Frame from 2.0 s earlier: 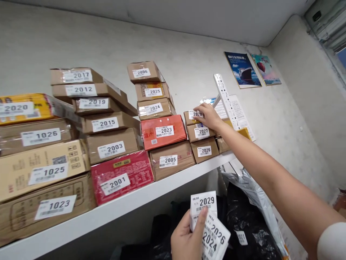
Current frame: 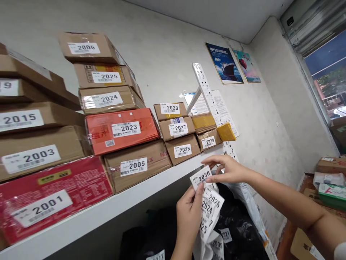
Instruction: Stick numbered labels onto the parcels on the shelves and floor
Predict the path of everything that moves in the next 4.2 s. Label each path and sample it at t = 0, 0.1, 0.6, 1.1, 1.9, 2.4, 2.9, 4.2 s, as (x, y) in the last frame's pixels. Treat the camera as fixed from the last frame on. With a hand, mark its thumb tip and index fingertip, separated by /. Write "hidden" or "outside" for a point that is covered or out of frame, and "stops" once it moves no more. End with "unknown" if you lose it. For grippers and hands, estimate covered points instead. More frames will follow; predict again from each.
strip of numbered labels: (209, 202) (211, 201) (216, 186) (211, 193) (230, 184) (230, 156) (233, 155) (214, 160)
white label 2030: (202, 177) (202, 173) (200, 124) (201, 121) (201, 121) (201, 121) (201, 121) (201, 117)
white label 2031: hidden hidden (213, 156) (205, 163) (232, 161) (232, 128) (230, 129) hidden
left hand: (206, 184)/(205, 190) (206, 179)/(206, 180) (213, 167)/(212, 172) (202, 177)/(196, 198) (224, 167)/(216, 184) (231, 141)/(213, 125) (232, 139)/(218, 123) (210, 139)/(195, 128)
right hand: (206, 174)/(201, 163) (206, 173)/(204, 167) (206, 121)/(204, 123) (202, 133)/(198, 132) (238, 154)/(238, 157) (238, 128)/(235, 130) (231, 131)/(233, 130) (207, 129)/(197, 110)

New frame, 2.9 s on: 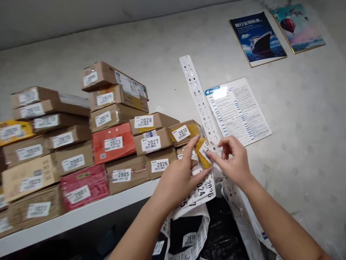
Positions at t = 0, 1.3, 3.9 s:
strip of numbered labels: (199, 196) (183, 192) (184, 216)
small cardboard box with yellow tape: (183, 132) (181, 129) (179, 111)
white label 2030: (181, 133) (180, 128) (195, 105)
left hand: (208, 168)/(197, 138) (178, 162)/(172, 143) (183, 180)/(176, 157)
right hand: (205, 157)/(213, 153) (186, 144)/(178, 119) (190, 125)/(189, 94)

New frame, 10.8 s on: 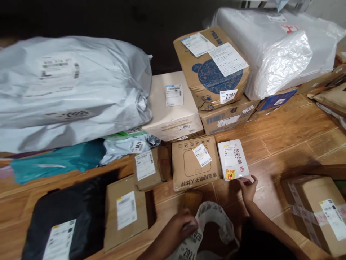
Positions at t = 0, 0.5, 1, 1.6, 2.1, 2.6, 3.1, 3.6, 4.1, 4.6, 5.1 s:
strip of numbered labels: (203, 230) (193, 237) (192, 240) (208, 255) (203, 256) (184, 254) outside outside outside outside outside
white label 2020: (196, 235) (193, 215) (189, 214) (209, 192) hidden hidden hidden hidden hidden hidden hidden
white label 2021: (188, 253) (192, 231) (190, 231) hidden hidden hidden hidden (112, 256) (129, 258) (151, 199) (152, 197)
left hand: (197, 225)/(196, 234) (191, 212)/(195, 217) (186, 216)/(196, 215) outside outside (180, 255)/(179, 257) outside outside/(123, 248) (127, 259)/(137, 256) outside outside
right hand: (239, 177)/(246, 178) (190, 218)/(193, 211) (191, 211)/(194, 207) (211, 190)/(212, 191) (209, 184)/(212, 177) (189, 224)/(188, 214) outside (110, 258)/(122, 238) (129, 255)/(143, 243) (150, 196)/(156, 197) (145, 205)/(154, 201)

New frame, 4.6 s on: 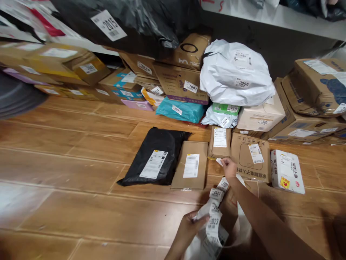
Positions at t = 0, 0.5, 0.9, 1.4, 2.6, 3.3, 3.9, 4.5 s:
strip of numbered labels: (214, 219) (209, 212) (208, 207) (210, 208) (189, 253) (181, 212) (183, 220) (187, 224)
white label 2023: (214, 222) (213, 212) (213, 200) (213, 203) hidden hidden (189, 202) (187, 199)
left hand: (210, 216)/(207, 224) (206, 204)/(205, 212) (207, 194)/(207, 197) (209, 193)/(210, 195) outside (178, 233)/(183, 232) (174, 209)/(179, 203) (184, 204)/(184, 203)
right hand: (220, 159)/(221, 163) (219, 163)/(219, 166) (207, 186)/(208, 187) (210, 188)/(211, 187) (192, 189)/(191, 193) (189, 227)/(187, 196) (183, 209)/(184, 206) (185, 199)/(190, 197)

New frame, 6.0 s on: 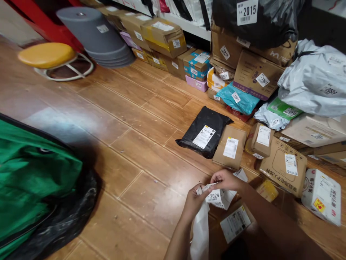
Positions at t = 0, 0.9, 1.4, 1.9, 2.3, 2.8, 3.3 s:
strip of numbered labels: (211, 201) (212, 194) (209, 205) (199, 227) (212, 219) (235, 194) (244, 199)
white label 2023: (209, 187) (213, 177) (200, 158) hidden hidden hidden hidden
left hand: (213, 188)/(205, 193) (213, 180)/(210, 179) (209, 197)/(200, 205) (195, 228)/(190, 234) (215, 220)/(210, 225) (240, 189)/(237, 186) (250, 192)/(246, 192)
right hand: (209, 192)/(210, 187) (213, 179)/(213, 176) (203, 159)/(202, 159) (202, 148)/(200, 148) (213, 205)/(208, 193) (239, 184)/(237, 181) (247, 192)/(245, 190)

